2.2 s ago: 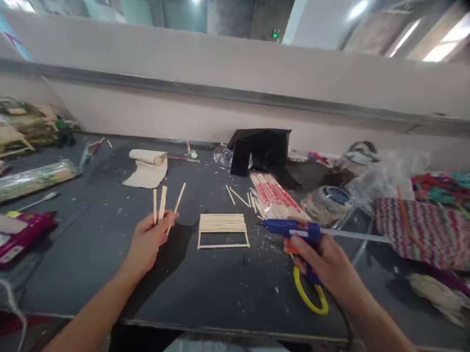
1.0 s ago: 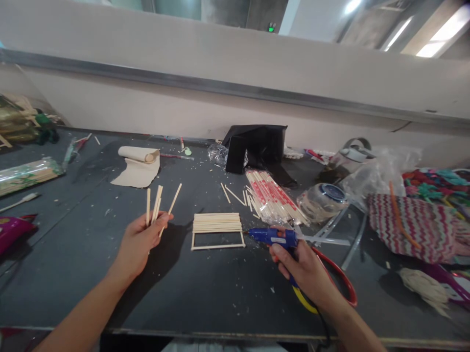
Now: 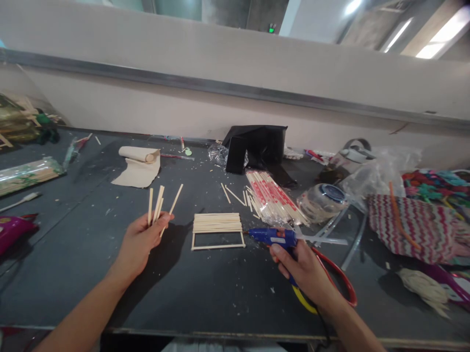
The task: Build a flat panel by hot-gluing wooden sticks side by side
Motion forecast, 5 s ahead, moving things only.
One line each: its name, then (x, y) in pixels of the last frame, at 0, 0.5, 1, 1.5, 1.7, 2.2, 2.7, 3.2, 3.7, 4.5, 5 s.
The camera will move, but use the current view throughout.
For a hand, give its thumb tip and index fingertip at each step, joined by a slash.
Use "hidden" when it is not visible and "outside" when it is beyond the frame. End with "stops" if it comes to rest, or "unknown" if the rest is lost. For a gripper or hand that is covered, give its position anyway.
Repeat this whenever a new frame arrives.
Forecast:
blue hot glue gun: (278, 238) (277, 237) (286, 236) (238, 235) (218, 234) (218, 234) (219, 233) (286, 220) (335, 185) (340, 191) (340, 191)
bunch of short wooden sticks: (156, 208) (156, 208) (156, 208) (155, 209) (156, 209) (156, 209) (157, 210) (154, 209) (155, 212) (197, 214) (171, 197)
single wooden stick: (175, 201) (176, 201) (176, 201) (173, 203) (174, 203) (175, 203) (175, 203) (174, 202) (177, 201) (221, 220) (212, 231)
left hand: (171, 216)/(172, 218) (171, 216)/(172, 218) (171, 216)/(172, 218) (170, 215)/(171, 220) (170, 216)/(171, 220) (170, 215)/(170, 221) (170, 216)/(170, 221) (168, 215)/(170, 219) (168, 217)/(173, 216) (212, 232)/(206, 233) (186, 208)/(180, 215)

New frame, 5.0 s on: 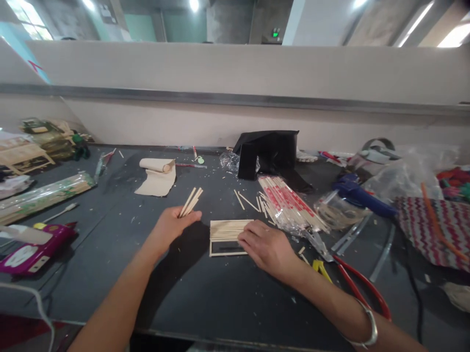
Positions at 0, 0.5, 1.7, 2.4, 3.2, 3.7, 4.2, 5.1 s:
bunch of short wooden sticks: (189, 205) (199, 214) (203, 220) (206, 228) (207, 228) (208, 226) (199, 211) (264, 283)
plastic pack of wrapped chopsticks: (288, 203) (288, 203) (288, 203) (288, 203) (288, 203) (288, 203) (280, 202) (279, 208)
left hand: (203, 215)/(198, 222) (207, 227)/(203, 230) (210, 235)/(203, 238) (212, 241)/(203, 244) (212, 239)/(205, 243) (211, 240)/(204, 243) (207, 215)/(189, 229) (272, 290)/(256, 300)
right hand: (242, 241)/(242, 245) (239, 241)/(241, 246) (240, 237)/(243, 241) (266, 238)/(262, 244) (264, 236)/(262, 243) (261, 237)/(265, 242) (276, 195)/(274, 205) (260, 175)/(265, 173)

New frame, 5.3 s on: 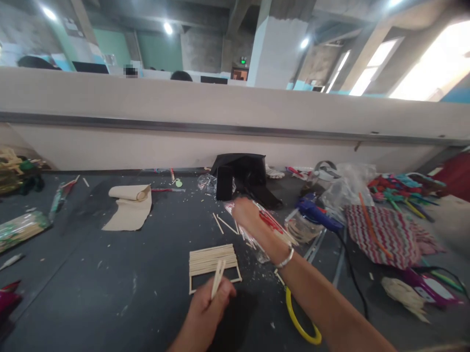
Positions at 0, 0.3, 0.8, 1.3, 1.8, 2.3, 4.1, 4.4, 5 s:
bunch of short wooden sticks: (217, 281) (241, 260) (284, 252) (246, 275) (265, 303) (273, 310) (14, 313) outside outside
pair of long wooden chopsticks: hidden hidden hidden (257, 276) (285, 292) (305, 293) (262, 277) (216, 328) (151, 335)
clear and red chopstick wrapper: hidden hidden hidden (265, 278) (304, 313) (306, 324) (85, 252) (178, 286) (167, 331)
left hand: (228, 281)/(232, 299) (242, 261)/(243, 268) (290, 257)/(292, 269) (257, 255)/(263, 252) (285, 309)/(282, 328) (293, 321)/(295, 334) (76, 285)/(99, 265) (176, 326)/(189, 300) (158, 342)/outside
right hand: (233, 209)/(237, 204) (273, 246)/(273, 251) unknown

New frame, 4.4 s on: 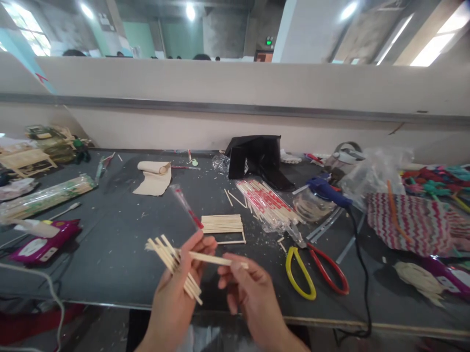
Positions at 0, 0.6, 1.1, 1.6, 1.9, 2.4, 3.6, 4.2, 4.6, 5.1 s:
bunch of short wooden sticks: (173, 266) (158, 268) (218, 269) (225, 264) (230, 263) (227, 261) (224, 261) (222, 267) (222, 259) (236, 267)
pair of long wooden chopsticks: (217, 260) (168, 256) (225, 261) (232, 247) (241, 251) (233, 251) (230, 253) (228, 260) (228, 247) (249, 235)
clear and red chopstick wrapper: (188, 208) (183, 233) (211, 222) stops
left hand: (186, 250)/(197, 239) (172, 260)/(183, 277) (231, 271)/(237, 278) (238, 275)/(238, 290) (241, 276)/(243, 271) (246, 279)/(245, 270) (236, 267)/(233, 277) (233, 270)/(237, 270) (235, 265)/(234, 273) (248, 260)/(247, 279)
right hand: (234, 266)/(224, 263) (212, 261)/(211, 272) (226, 277)/(219, 253) (224, 268)/(222, 270) (225, 273)/(216, 268) (219, 274)/(216, 278) (215, 274)/(213, 280) (213, 278)/(212, 287) (216, 266)/(215, 277) (235, 246)/(240, 259)

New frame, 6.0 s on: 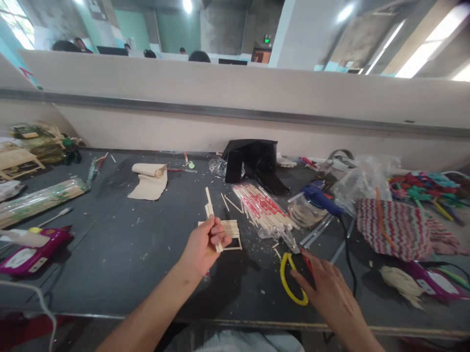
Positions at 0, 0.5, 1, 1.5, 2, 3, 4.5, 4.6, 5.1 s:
bunch of short wooden sticks: (214, 230) (214, 201) (249, 224) (263, 234) (263, 237) (260, 246) (254, 259) (255, 258) (246, 239)
red and yellow handled scissors: (298, 261) (305, 270) (315, 281) (312, 268) (307, 268) (300, 270) (285, 277) (286, 275) (292, 275)
pair of long wooden chopsticks: (211, 210) (219, 186) (264, 213) (279, 226) (281, 229) (275, 237) (265, 248) (265, 247) (252, 238)
left hand: (218, 216)/(218, 222) (223, 204)/(222, 219) (248, 233)/(241, 249) (262, 243)/(249, 257) (261, 246)/(253, 259) (258, 254)/(254, 267) (244, 267)/(247, 274) (245, 267)/(247, 274) (250, 247)/(247, 264)

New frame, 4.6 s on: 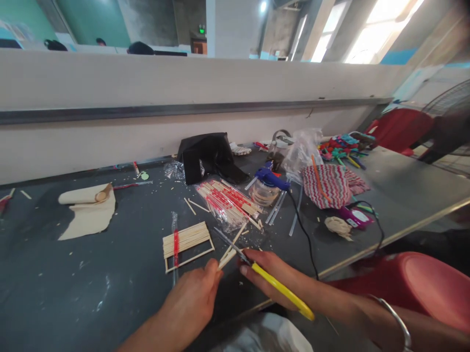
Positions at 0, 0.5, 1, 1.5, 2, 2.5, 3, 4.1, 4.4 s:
bunch of short wooden sticks: (225, 259) (209, 245) (212, 261) (212, 277) (209, 284) (200, 293) (206, 282) (214, 275) (210, 267)
red and yellow handled scissors: (253, 265) (262, 260) (282, 264) stops
pair of long wooden chopsticks: (233, 243) (215, 242) (218, 256) hidden hidden hidden hidden hidden hidden
left hand: (216, 273)/(221, 278) (214, 252)/(215, 270) (213, 270)/(220, 287) (215, 289)/(217, 305) (213, 295)/(220, 311) (210, 284)/(214, 298) (211, 287)/(221, 273) (218, 279)/(227, 281) (218, 278)/(222, 286)
right hand: (243, 272)/(246, 276) (254, 259)/(252, 252) (237, 262)/(229, 245) (215, 269)/(215, 264) (212, 276)/(213, 274) (205, 269)/(206, 266) (199, 290)/(195, 294) (207, 281)/(209, 287) (201, 274)/(207, 280)

